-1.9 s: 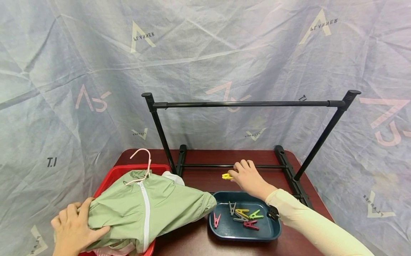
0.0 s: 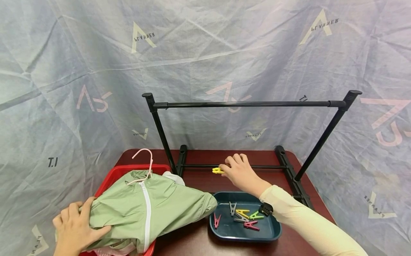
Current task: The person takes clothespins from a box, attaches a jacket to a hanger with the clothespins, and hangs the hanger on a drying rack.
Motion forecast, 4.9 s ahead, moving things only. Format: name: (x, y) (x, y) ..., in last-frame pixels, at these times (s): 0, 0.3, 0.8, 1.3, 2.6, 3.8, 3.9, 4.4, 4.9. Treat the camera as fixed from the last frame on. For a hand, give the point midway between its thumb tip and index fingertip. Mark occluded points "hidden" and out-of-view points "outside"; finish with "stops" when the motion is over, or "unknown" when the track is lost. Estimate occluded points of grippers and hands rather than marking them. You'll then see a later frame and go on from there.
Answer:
yellow clothespin: (218, 171) (216, 170) (212, 169) (208, 169) (199, 170) (188, 173) (187, 173) (183, 175) (178, 176)
right hand: (222, 173) (220, 172) (216, 172) (212, 171) (203, 172) (193, 174) (192, 174) (188, 176) (183, 178)

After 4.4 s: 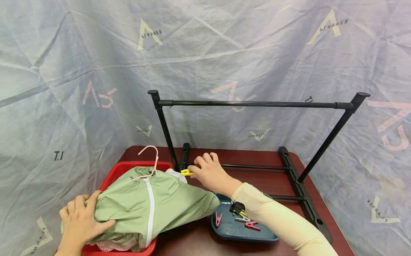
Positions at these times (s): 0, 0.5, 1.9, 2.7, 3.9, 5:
yellow clothespin: (186, 173) (182, 174) (164, 181) (154, 187) (141, 192) (136, 184)
right hand: (191, 174) (186, 175) (169, 182) (159, 187) (145, 193) (140, 184)

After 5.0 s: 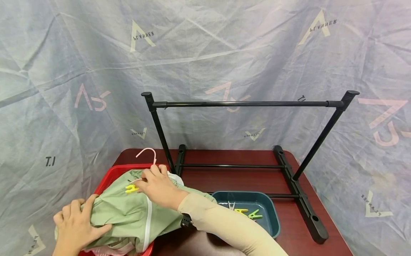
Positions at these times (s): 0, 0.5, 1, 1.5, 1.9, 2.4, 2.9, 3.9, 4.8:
pink hanger: (154, 166) (156, 162) (159, 162) (160, 160) (162, 160) (163, 158) (161, 158) (158, 162) (155, 171)
right hand: (135, 188) (137, 185) (137, 183) (139, 178) (139, 178) (137, 182) (136, 180) (148, 180) (164, 179)

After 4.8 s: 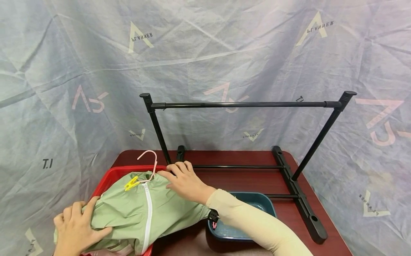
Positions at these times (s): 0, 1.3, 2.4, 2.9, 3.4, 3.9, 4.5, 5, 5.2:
right hand: (163, 181) (184, 184) (201, 184) (207, 185) (215, 189) (219, 194) (223, 202) (223, 208) (224, 208)

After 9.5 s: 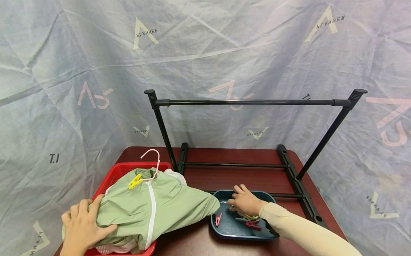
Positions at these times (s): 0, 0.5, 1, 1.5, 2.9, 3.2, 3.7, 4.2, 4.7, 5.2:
white clothespin: (232, 208) (233, 206) (234, 203) (234, 197) (235, 192) (236, 192) (237, 190) (236, 187) (232, 186) (228, 186)
right hand: (230, 209) (231, 206) (234, 203) (235, 197) (235, 193) (235, 193) (239, 190) (239, 188) (235, 187) (230, 187)

